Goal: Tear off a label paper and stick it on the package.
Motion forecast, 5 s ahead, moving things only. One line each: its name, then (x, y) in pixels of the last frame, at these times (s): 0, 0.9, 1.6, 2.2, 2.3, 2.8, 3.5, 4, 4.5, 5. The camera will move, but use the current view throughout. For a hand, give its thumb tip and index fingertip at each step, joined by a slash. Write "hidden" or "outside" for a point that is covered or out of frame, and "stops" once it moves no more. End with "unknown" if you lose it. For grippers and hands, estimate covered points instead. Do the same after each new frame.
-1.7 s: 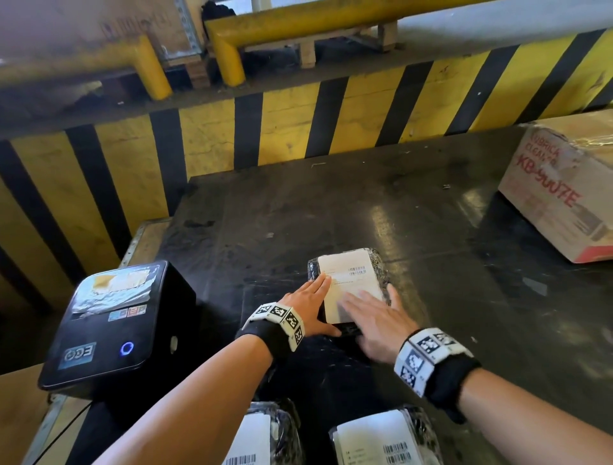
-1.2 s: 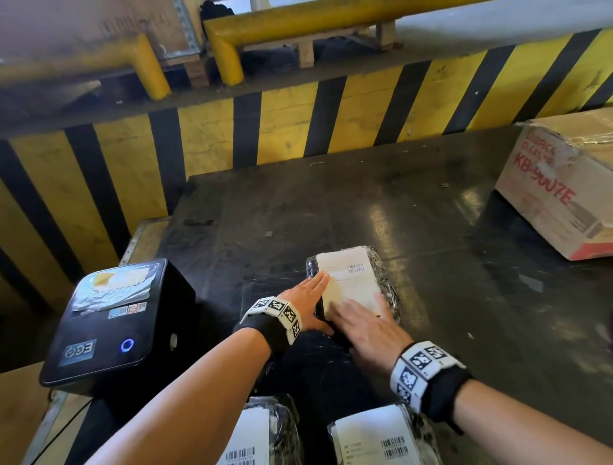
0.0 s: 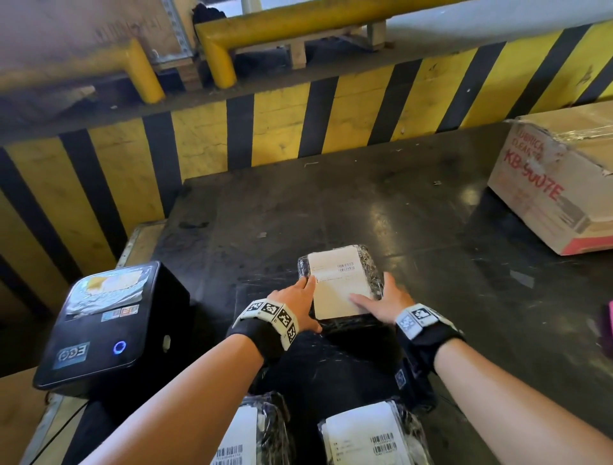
black plastic-wrapped package with white label: (341, 285) (355, 303) outside outside outside stops
left hand: (321, 328)/(316, 273) (273, 357)/(249, 302) outside outside outside outside outside outside outside outside/(4, 463)
right hand: (352, 296)/(387, 271) (373, 293)/(391, 278) outside/(427, 409) outside/(420, 416) (345, 462)/(383, 385) outside/(27, 426) outside outside outside outside

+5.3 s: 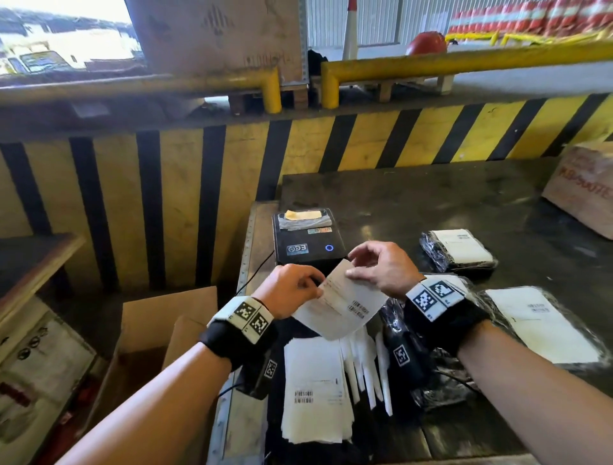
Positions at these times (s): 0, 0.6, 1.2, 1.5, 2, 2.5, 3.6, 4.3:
white barcode label: (339, 302) (325, 270) (320, 271) (325, 271) (332, 276) (364, 296) (355, 261) (388, 256)
pale label backing paper: hidden hidden hidden hidden hidden hidden (321, 241) (249, 288)
left hand: (323, 289)/(326, 280) (313, 238)/(320, 224) (306, 234)/(315, 222) (309, 238)/(318, 225) (321, 243)/(325, 230) (355, 239)/(357, 247) (295, 236)/(305, 229) (211, 260)/(218, 256)
right hand: (343, 276)/(347, 263) (372, 259)/(368, 264) (369, 260)/(362, 269) (367, 256)/(360, 263) (361, 256)/(357, 261) (357, 249)/(354, 253) (373, 247)/(374, 239) (410, 225)/(411, 222)

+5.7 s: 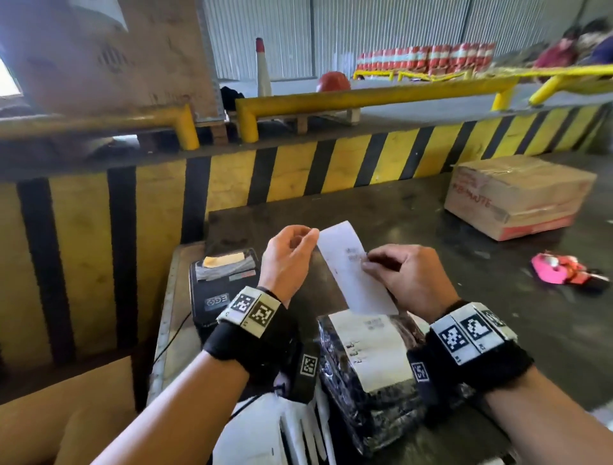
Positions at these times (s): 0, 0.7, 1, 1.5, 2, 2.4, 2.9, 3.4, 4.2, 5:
white barcode label: (352, 268) (419, 214) (399, 233) (387, 259) stops
left hand: (312, 226)/(314, 234) (396, 224)/(394, 217) (379, 241)/(375, 237) (368, 267)/(363, 264) (368, 267)/(354, 257) (382, 283)/(379, 267) (377, 291)/(377, 272) stops
right hand: (360, 267)/(358, 262) (426, 214)/(424, 209) (404, 234)/(402, 230) (396, 263)/(392, 258) (397, 259)/(402, 244) (380, 259)/(372, 253) (364, 258)/(357, 260) (378, 259)/(372, 256) (373, 260)/(366, 254) (393, 258)/(381, 259)

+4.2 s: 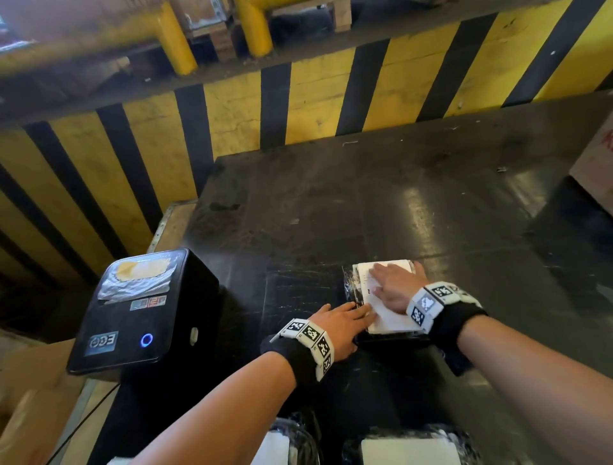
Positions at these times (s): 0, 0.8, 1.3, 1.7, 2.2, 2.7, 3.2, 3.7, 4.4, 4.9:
left hand: (353, 345)/(374, 311) (353, 342)/(372, 307) (353, 331)/(368, 302) (353, 314)/(369, 283) (344, 313)/(367, 281) (346, 316)/(367, 281) (347, 319)/(367, 281) (348, 321)/(367, 281) (350, 322)/(368, 280) (353, 320)/(369, 279)
right hand: (373, 284)/(372, 265) (407, 289)/(392, 281) (405, 294)/(398, 279) (397, 315)/(395, 282) (399, 336)/(389, 301) (415, 337)/(405, 303) (413, 350)/(383, 318) (444, 351)/(403, 315) (435, 352)/(414, 310) (405, 308)/(430, 283)

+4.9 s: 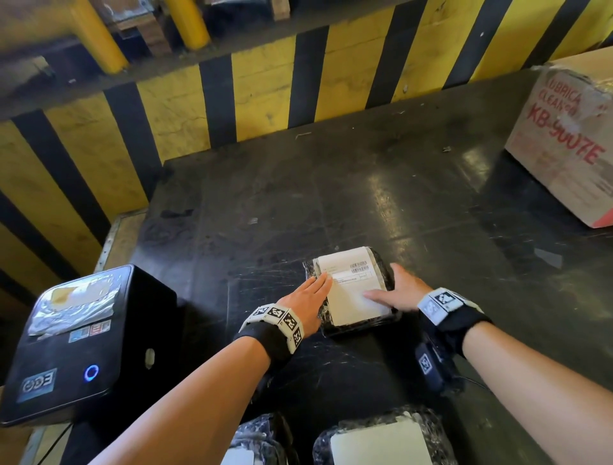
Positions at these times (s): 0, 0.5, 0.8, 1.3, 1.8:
black plastic-wrapped package with white label: (353, 290) (350, 285) (382, 290) (420, 457) outside
white barcode label: (353, 286) (349, 280) (383, 285) (427, 452) outside
left hand: (318, 315)/(329, 272) (316, 301)/(320, 265) (286, 340)/(279, 280) outside outside
right hand: (366, 296)/(389, 268) (357, 280)/(377, 253) (391, 293)/(411, 251) outside/(481, 391) outside/(461, 459)

